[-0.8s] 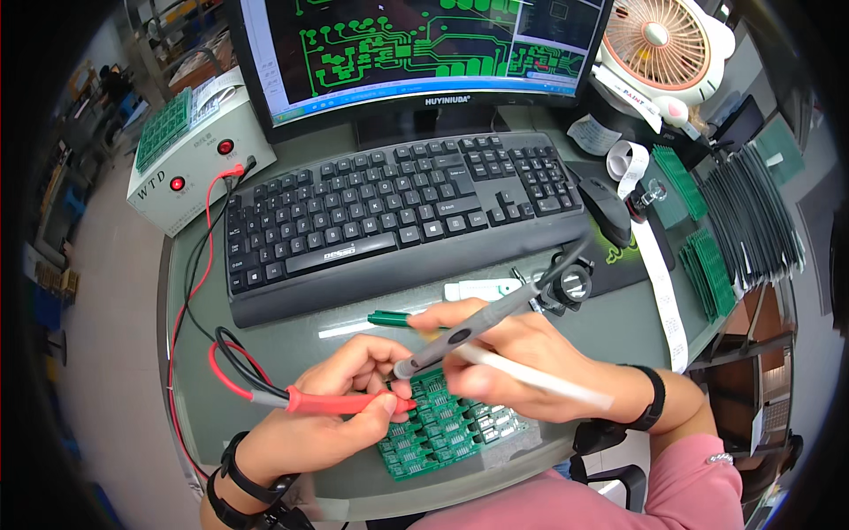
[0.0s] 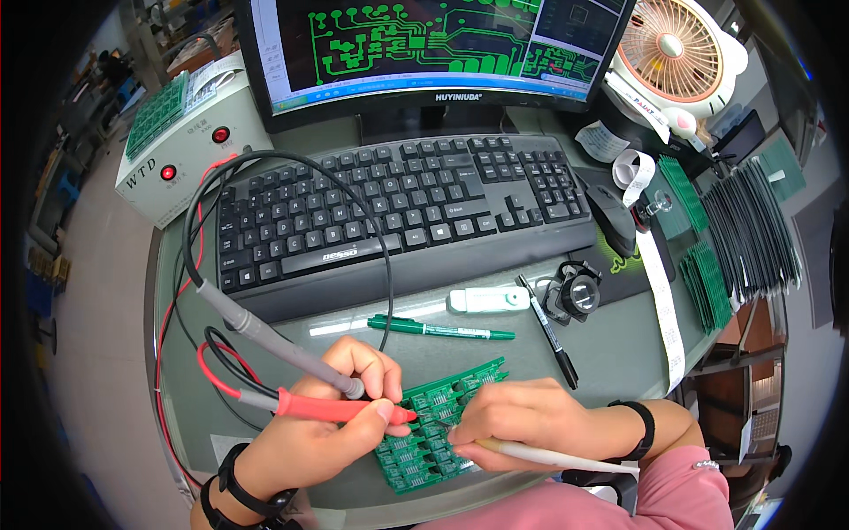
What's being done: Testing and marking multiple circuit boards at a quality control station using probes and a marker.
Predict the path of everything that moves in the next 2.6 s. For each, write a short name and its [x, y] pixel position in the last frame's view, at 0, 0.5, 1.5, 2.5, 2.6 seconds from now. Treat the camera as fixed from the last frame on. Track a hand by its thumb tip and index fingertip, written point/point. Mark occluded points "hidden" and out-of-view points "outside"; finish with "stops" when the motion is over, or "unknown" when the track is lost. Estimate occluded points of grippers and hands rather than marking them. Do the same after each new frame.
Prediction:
white-handled scraper pen: [550, 458] [529, 462] [529, 462] [549, 426] [549, 421]
right hand: [462, 447]/[465, 435] [453, 441]/[474, 431] [455, 439]/[476, 430] [470, 428]/[478, 413] [472, 426]/[478, 410]

